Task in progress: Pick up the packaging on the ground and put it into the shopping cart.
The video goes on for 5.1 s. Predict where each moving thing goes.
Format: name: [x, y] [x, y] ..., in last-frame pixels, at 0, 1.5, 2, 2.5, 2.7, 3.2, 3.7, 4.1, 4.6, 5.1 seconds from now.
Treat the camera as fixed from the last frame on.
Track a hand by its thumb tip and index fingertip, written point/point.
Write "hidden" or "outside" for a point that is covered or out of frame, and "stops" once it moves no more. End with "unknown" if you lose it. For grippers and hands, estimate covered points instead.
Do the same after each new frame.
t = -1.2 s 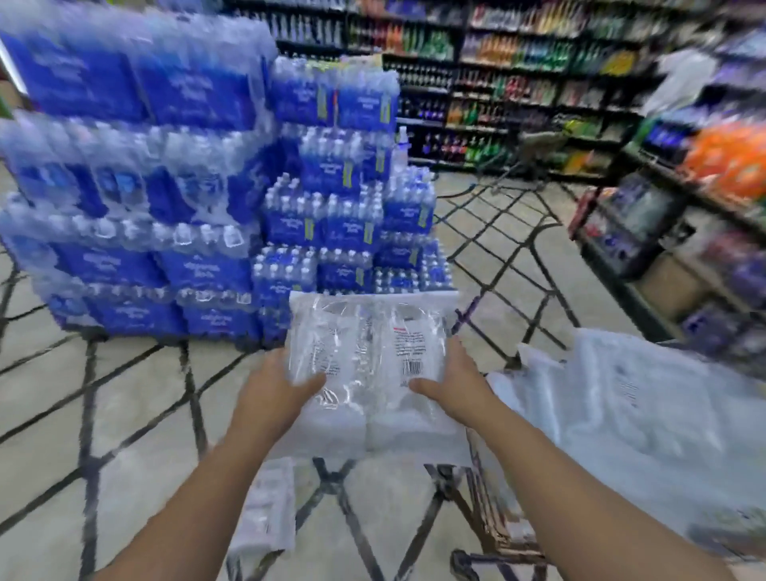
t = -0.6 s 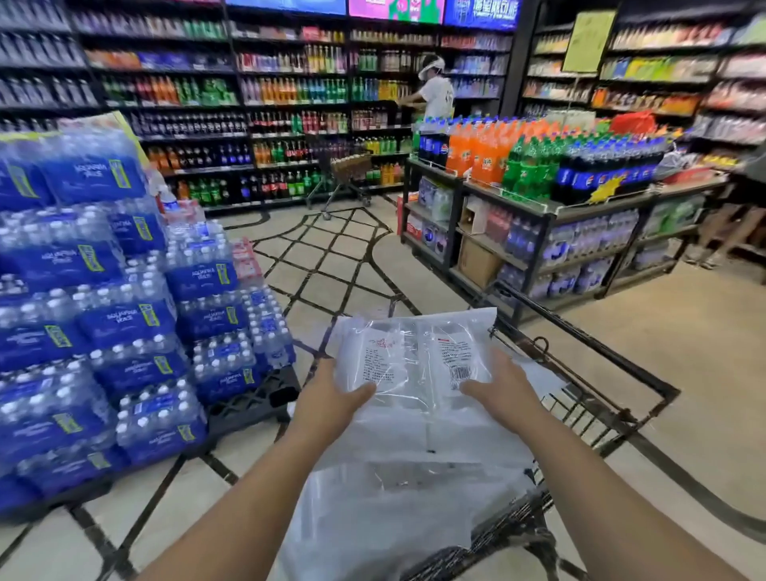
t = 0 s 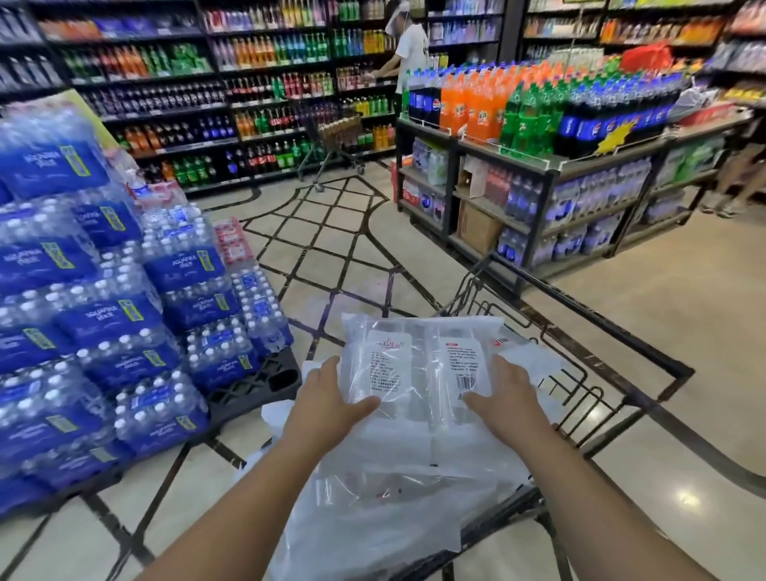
clear plastic twin-pack package: [421, 386] hidden hidden hidden hidden hidden hidden [466, 380] [466, 380] hidden
clear plastic twin-pack package: outside outside outside outside outside outside outside outside [291, 328] [399, 372]
left hand: [378, 397]/[336, 356] outside outside outside outside outside outside outside [235, 321]/[223, 285] [351, 353]/[344, 315]
right hand: [464, 397]/[482, 364] outside outside outside outside outside outside outside/[42, 409] [304, 339]/[343, 291] [411, 401]/[458, 378]

